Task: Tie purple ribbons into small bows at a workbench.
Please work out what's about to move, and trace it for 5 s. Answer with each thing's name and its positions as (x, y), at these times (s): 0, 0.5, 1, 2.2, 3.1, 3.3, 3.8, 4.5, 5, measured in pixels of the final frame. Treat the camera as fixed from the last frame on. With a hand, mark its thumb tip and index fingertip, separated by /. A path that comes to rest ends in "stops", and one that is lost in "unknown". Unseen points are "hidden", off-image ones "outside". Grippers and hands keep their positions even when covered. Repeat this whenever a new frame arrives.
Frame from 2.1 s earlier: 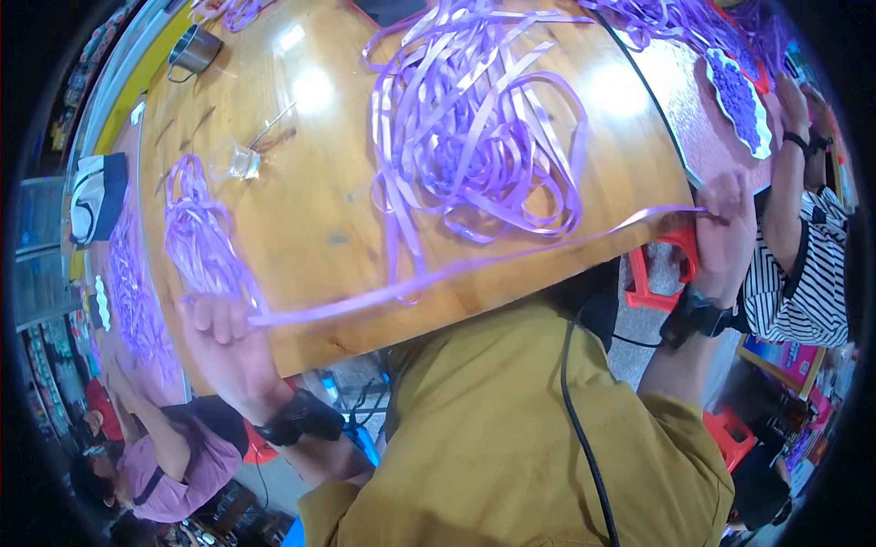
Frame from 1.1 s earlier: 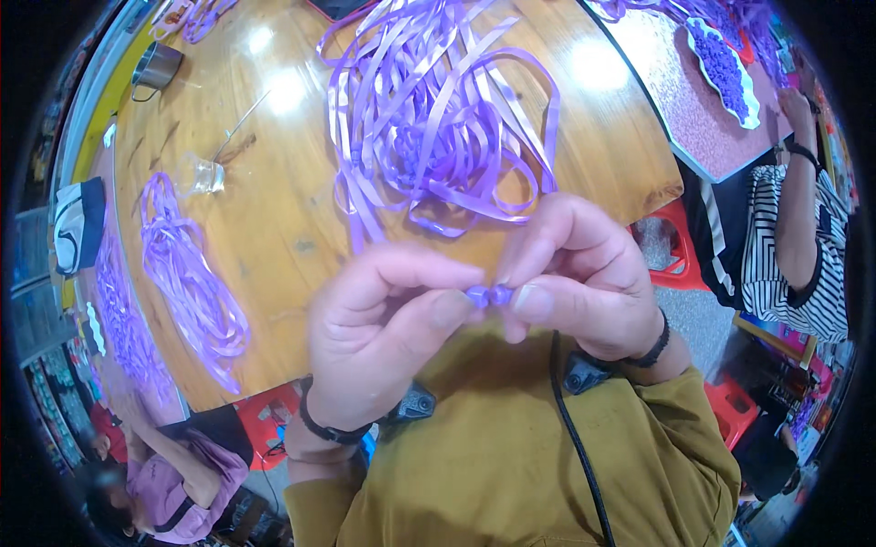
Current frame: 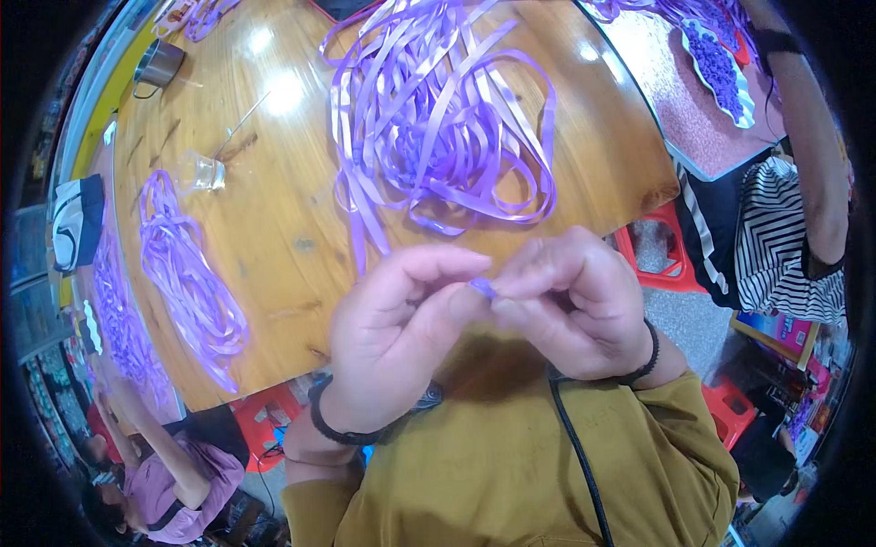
purple satin ribbon: (482, 289) (481, 309) (480, 312) (468, 306) (420, 321) (388, 329) (216, 335) hidden hidden
left hand: (466, 300)/(474, 268) (478, 319)/(465, 297) (467, 320)/(460, 300) (466, 324)/(464, 297) (371, 331)/(348, 281) (300, 331)/(291, 285) (103, 324)/(102, 293) (263, 295)/(248, 280) (393, 314)/(386, 309)
right hand: (500, 308)/(511, 290) (502, 319)/(506, 298) (485, 323)/(490, 299) (477, 278)/(483, 331) (481, 296)/(482, 342) (503, 311)/(506, 332) (428, 356)/(421, 350) (485, 354)/(461, 336) (496, 351)/(459, 310)

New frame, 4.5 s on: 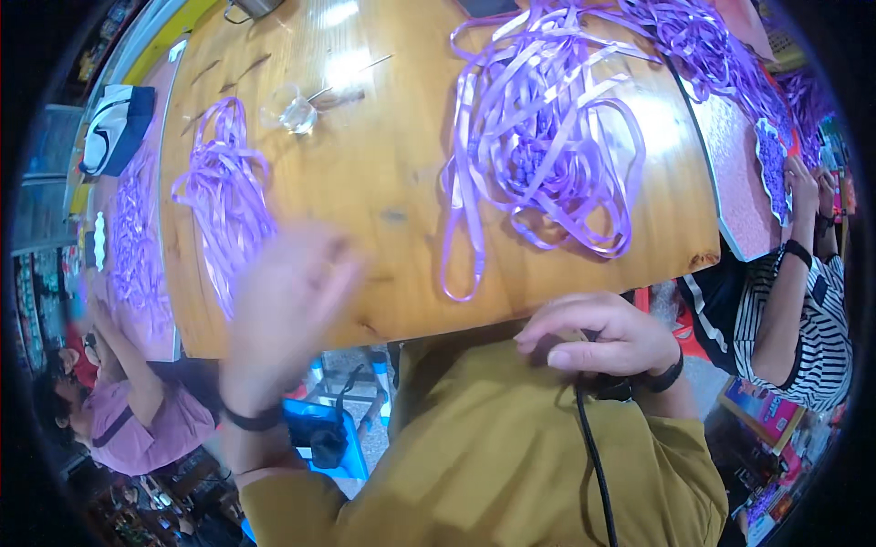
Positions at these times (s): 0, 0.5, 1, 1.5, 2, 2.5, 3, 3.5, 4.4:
purple satin ribbon: hidden (500, 243) (526, 325) (591, 250) (565, 251) (555, 253) (580, 285) (571, 320) (545, 347)
left hand: (343, 256)/(328, 236) (499, 308)/(494, 302) (327, 300)/(350, 250) (319, 252)/(308, 224) (481, 294)/(488, 267) (395, 205)/(387, 153) (317, 122)/(298, 120) (530, 313)/(545, 282) (515, 339)/(517, 336)
right hand: (555, 364)/(533, 344) (577, 361)/(558, 318) (626, 321)/(614, 318) (723, 257)/(713, 252) (703, 195)/(708, 152) (577, 292)/(567, 282) (607, 323)/(583, 328) (586, 346)/(567, 346) (569, 346)/(573, 336)

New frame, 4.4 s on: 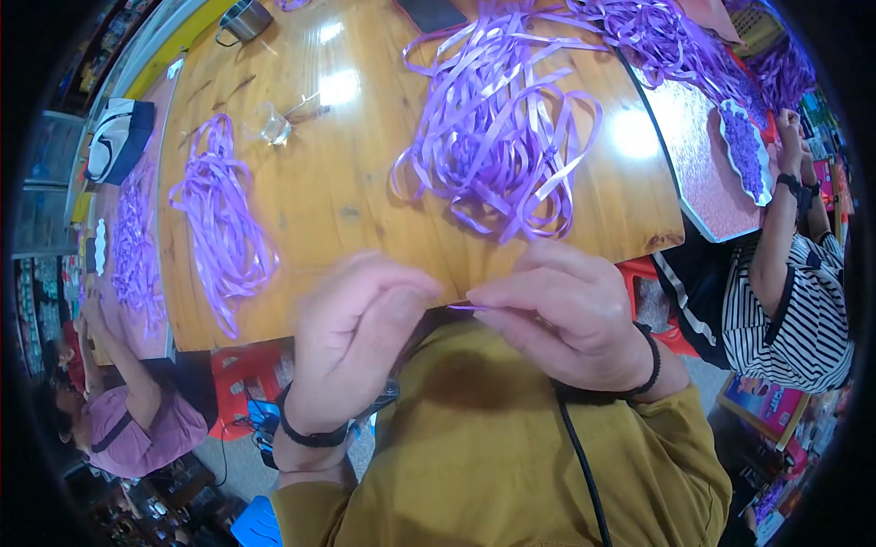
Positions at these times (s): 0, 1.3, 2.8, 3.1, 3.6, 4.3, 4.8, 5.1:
purple satin ribbon: (463, 308) (471, 296) (486, 314) (497, 313) (501, 311) (487, 306) (475, 304) (487, 312)
left hand: (423, 293)/(432, 295) (452, 291)/(451, 304) (472, 317)/(471, 304) (482, 313)/(485, 297) (482, 312)/(489, 293) (467, 304)/(474, 294) (443, 302)/(447, 291) (456, 317)/(473, 292)
right hand: (491, 310)/(486, 294) (485, 303)/(490, 289) (502, 317)/(506, 311) (507, 312)/(513, 300) (512, 309)/(526, 302) (500, 303)/(505, 296) (499, 307)/(504, 300) (497, 314)/(502, 307)

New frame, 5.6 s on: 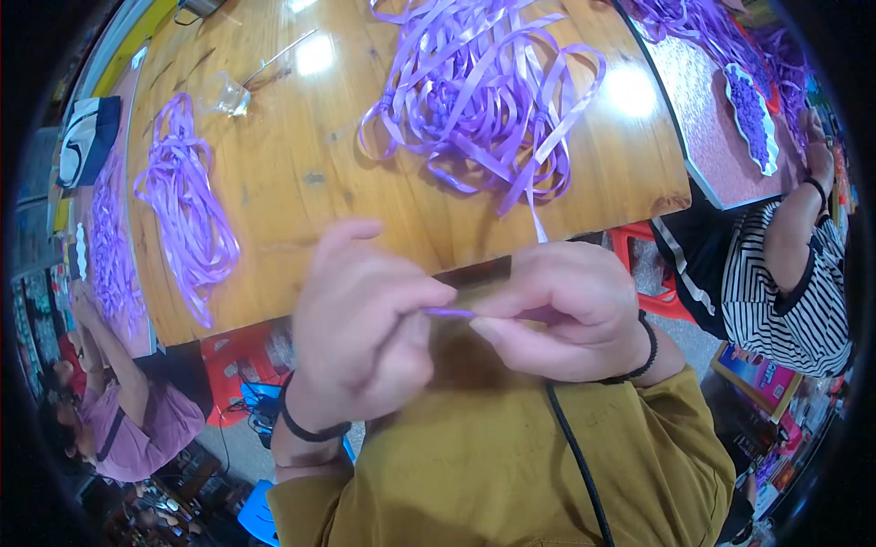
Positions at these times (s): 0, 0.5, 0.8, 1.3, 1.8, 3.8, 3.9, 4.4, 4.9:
purple satin ribbon: (449, 313) (559, 298) (500, 264) (465, 250) hidden (347, 287) (353, 288) (345, 326) (404, 268)
left hand: (421, 317)/(424, 289) (521, 343)/(558, 288) (352, 325)/(361, 307) (229, 334)/(240, 329) (429, 302)/(434, 287) (299, 292)/(305, 293) (316, 295)/(316, 301) (335, 324)/(338, 330) (384, 269)/(388, 262)
right hand: (483, 321)/(491, 313) (693, 221)/(686, 231) (783, 160)/(777, 152) (790, 148)/(779, 148) (441, 308)/(400, 253) (318, 298)/(319, 295) (329, 298)/(328, 295) (364, 326)/(360, 320) (425, 298)/(424, 285)

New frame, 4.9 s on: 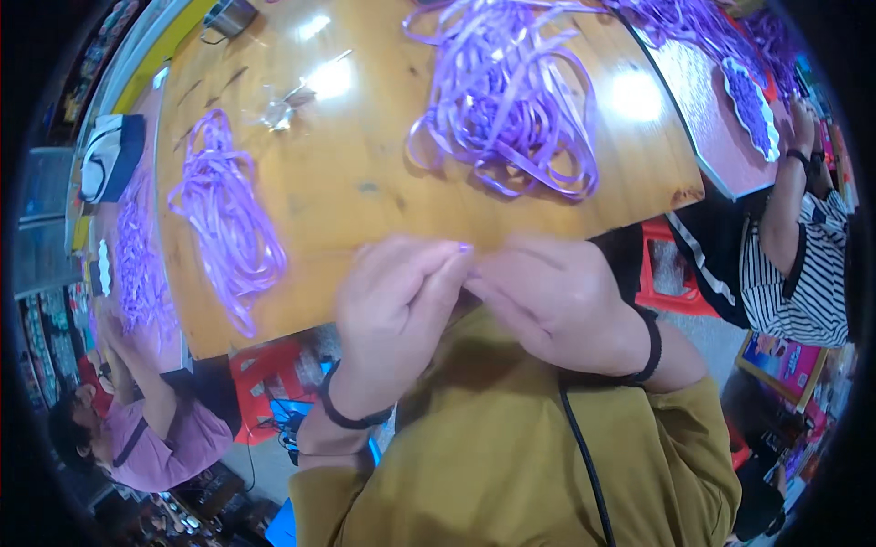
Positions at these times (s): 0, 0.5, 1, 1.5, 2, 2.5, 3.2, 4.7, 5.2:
purple satin ribbon: (467, 260) (491, 299) (486, 303) (494, 315) (502, 305) (481, 303) (483, 307) (538, 296) (509, 281)
left hand: (450, 260)/(451, 255) (479, 306)/(483, 306) (481, 308)/(484, 294) (481, 317)/(478, 300) (482, 305)/(490, 293) (465, 303)/(464, 293) (454, 310)/(458, 283) (534, 317)/(539, 264) (536, 296)/(544, 253)
right hand: (486, 287)/(485, 274) (511, 300)/(506, 286) (523, 309)/(503, 296) (516, 310)/(514, 306) (524, 299)/(515, 295) (502, 311)/(497, 299) (508, 315)/(508, 311) (591, 292)/(554, 265) (560, 278)/(553, 262)

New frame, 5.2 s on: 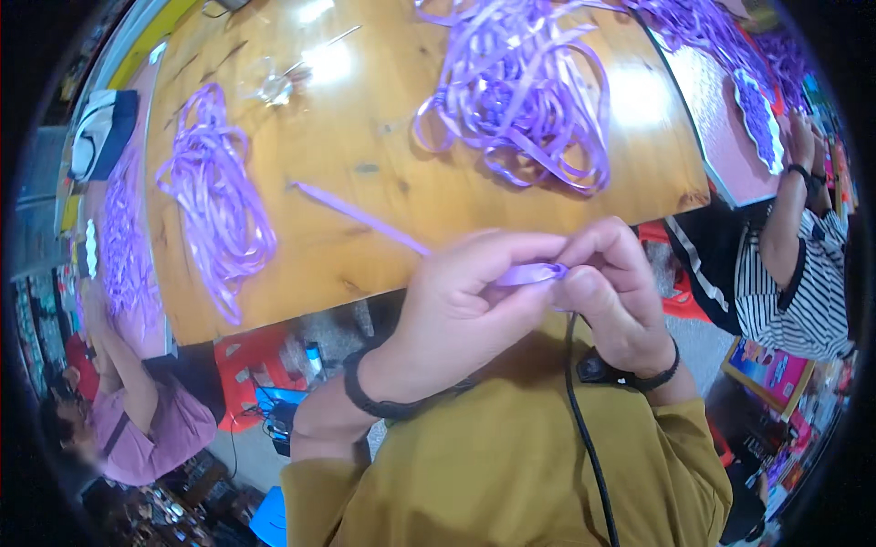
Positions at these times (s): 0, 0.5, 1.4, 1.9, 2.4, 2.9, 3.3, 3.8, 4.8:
purple satin ribbon: (520, 275) (492, 278) (438, 224) (485, 237) (485, 248) (504, 247) (511, 245) (425, 283) (432, 58)
left hand: (547, 292)/(558, 248) (506, 279)/(518, 255) (138, 292)/(143, 282) (143, 296)/(140, 292) (153, 297)/(150, 292) (168, 293)/(168, 287) (192, 269)/(194, 264) (350, 192)/(361, 152) (404, 68)/(408, 56)
right hand: (575, 275)/(567, 258) (583, 268)/(589, 257) (756, 212)/(752, 201) (754, 208)/(750, 192) (760, 208)/(759, 198) (765, 216)/(758, 203) (761, 211)/(755, 200) (670, 168)/(646, 134) (465, 42)/(450, 48)

